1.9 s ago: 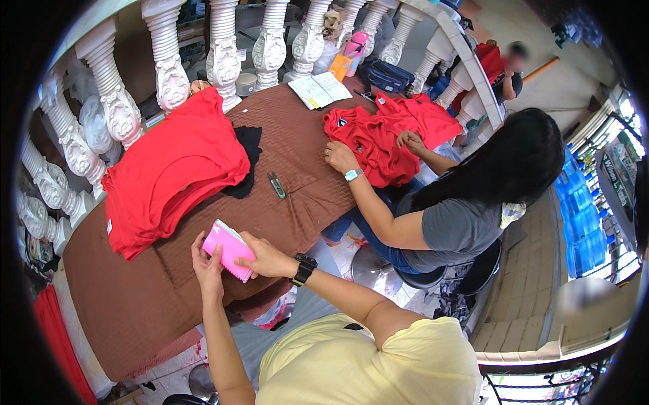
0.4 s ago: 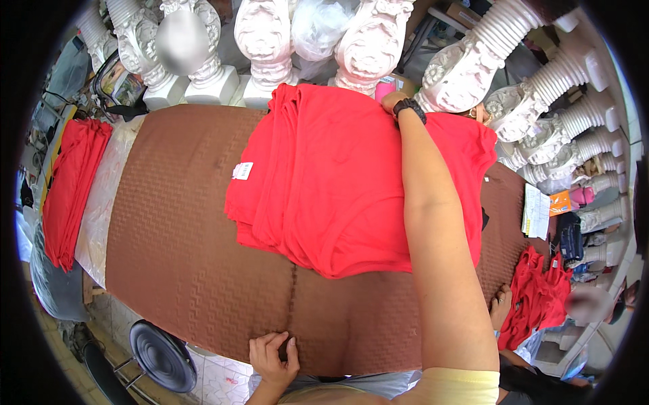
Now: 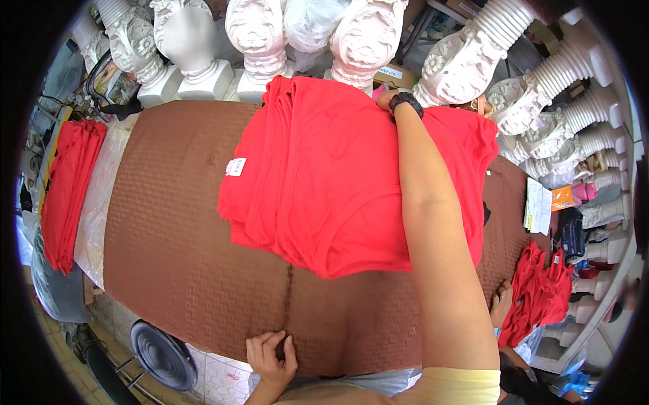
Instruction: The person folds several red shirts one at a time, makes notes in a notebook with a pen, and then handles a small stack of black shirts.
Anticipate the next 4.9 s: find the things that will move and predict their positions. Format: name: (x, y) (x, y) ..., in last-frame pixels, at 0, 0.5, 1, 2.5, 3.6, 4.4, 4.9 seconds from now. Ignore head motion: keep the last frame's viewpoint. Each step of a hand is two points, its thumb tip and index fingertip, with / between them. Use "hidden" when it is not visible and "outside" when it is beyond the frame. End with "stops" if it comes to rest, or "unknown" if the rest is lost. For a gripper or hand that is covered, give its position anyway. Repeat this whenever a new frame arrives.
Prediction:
stack of red shirts: (348, 177) (348, 177) (348, 177) (348, 177) (365, 174) (392, 183) (396, 180)
left hand: (286, 339)/(280, 336) (288, 335)/(280, 331) (287, 333)/(282, 329) (193, 191)/(176, 185) (307, 147)/(285, 144) (337, 168)/(353, 146) (334, 200)/(343, 168)
right hand: (377, 100)/(381, 100) (328, 105)/(342, 101) (320, 149)/(322, 141) (463, 255)/(468, 244) (410, 196)/(445, 178) (384, 279)/(398, 257) (382, 162)/(408, 154)

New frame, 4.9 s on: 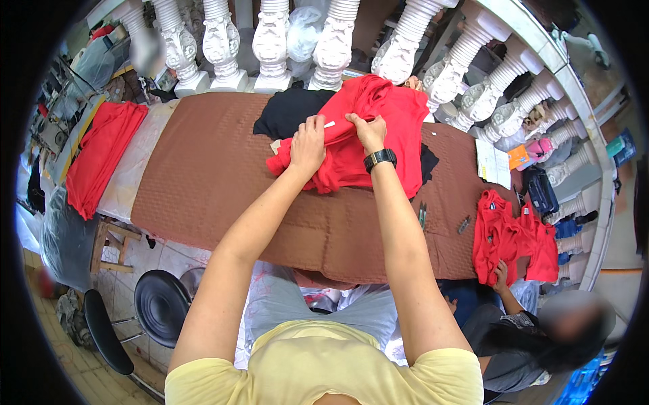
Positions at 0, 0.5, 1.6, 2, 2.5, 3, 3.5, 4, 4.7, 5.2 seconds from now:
stack of red shirts: (360, 132) (343, 127) (132, 325) (133, 316) (127, 310) (134, 288) (349, 93) (359, 123) (343, 137) (343, 137)
stack of black shirts: (299, 113) (299, 113) (299, 113) (347, 133) (339, 125) (351, 220) (350, 241) (354, 227) (348, 234) (344, 232)
left hand: (319, 138)/(324, 116) (298, 101)/(292, 104) (94, 255)/(96, 231) (97, 250)/(98, 227) (94, 254)/(96, 232) (88, 213)/(93, 186) outside (300, 72)/(305, 71) (277, 159)/(258, 141) (314, 252)/(305, 235)
right hand: (346, 114)/(366, 115) (325, 209)/(315, 205) (374, 169)/(371, 175) (360, 120)/(355, 129) (356, 106)/(353, 106) (357, 234)/(356, 219) (349, 252)/(341, 247) (361, 258)/(349, 253) (388, 262)/(373, 261) (375, 233)/(367, 227)

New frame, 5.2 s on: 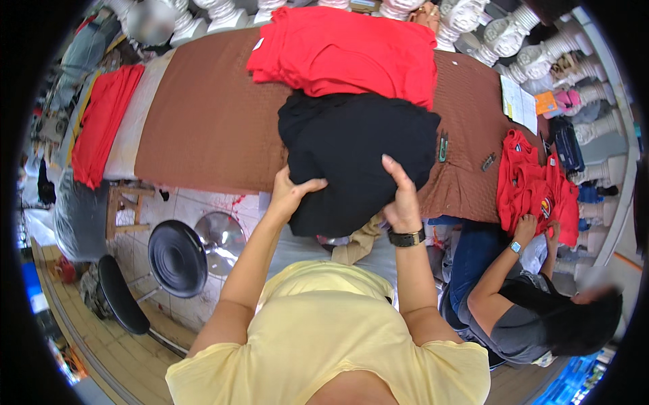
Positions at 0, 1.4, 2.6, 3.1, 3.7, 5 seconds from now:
stack of black shirts: (355, 157) (348, 154) outside (332, 32) (340, 1) (340, 1)
left hand: (322, 179)/(313, 162) (240, 169)/(229, 156) outside (322, 74)/(320, 47) (306, 150)/(283, 129) (292, 170)/(273, 161)
right hand: (390, 158)/(381, 152) (424, 168)/(428, 169) outside (380, 74)/(403, 69) (441, 17)/(453, 8) unknown

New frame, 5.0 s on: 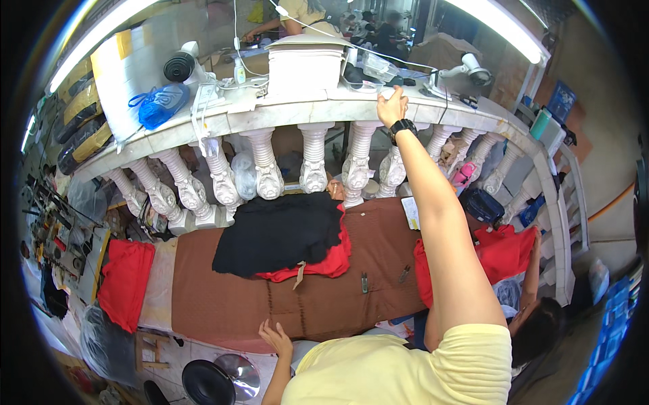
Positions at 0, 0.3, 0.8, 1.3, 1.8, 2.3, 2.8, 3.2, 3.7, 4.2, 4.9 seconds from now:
clear plastic tub of small items: (378, 67) (378, 67) (378, 66) (392, 88) (345, 192) (312, 222) (306, 212) (328, 149) (305, 222) (361, 114) hidden
clear plastic tray with black phone: (355, 76) (355, 76) (355, 76) (355, 76) (355, 76) (361, 78) (370, 84) (384, 122) (369, 202) (354, 263) (348, 284)
notched cardboard strip: hidden hidden hidden hidden hidden hidden (330, 96) (347, 103) (337, 172) (354, 238) (354, 238)
left hand: (278, 324)/(266, 320) (268, 341)/(257, 341) (258, 359)/(249, 359) (296, 268)/(290, 260) (336, 208)/(324, 194) (306, 244)/(295, 226) (296, 233)/(289, 215) (309, 163)/(311, 153) (284, 234)/(293, 214) (345, 123)/(349, 119) (359, 69)/(355, 76)
right hand: (379, 96)/(397, 86) (389, 83)/(406, 67) (386, 79)/(391, 74) (409, 118)/(409, 111) (372, 225)/(371, 210) (373, 95)/(382, 75) (376, 99)/(389, 94) (395, 145)/(406, 141) (379, 227)/(387, 224) (361, 283)/(368, 281) (358, 308)/(363, 304)

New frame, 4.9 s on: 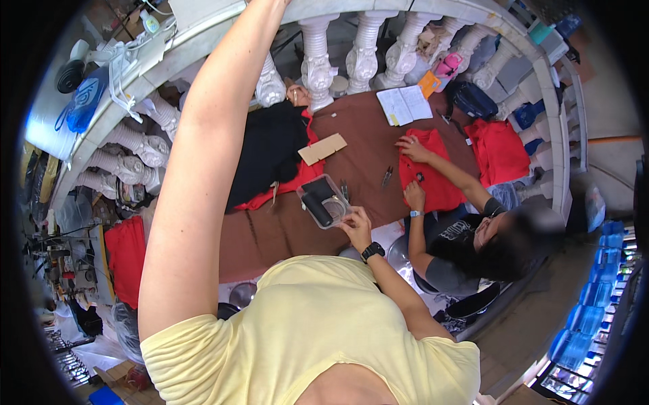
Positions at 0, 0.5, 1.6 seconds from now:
clear plastic tray with black phone: (324, 200) (324, 218) (330, 209)
notched cardboard strip: (322, 149) (323, 149) (279, 209)
left hand: outside (320, 141)/(320, 127) (276, 224)/(274, 216)
right hand: (338, 225)/(343, 220) (338, 243)/(341, 238) (336, 222)/(342, 218)

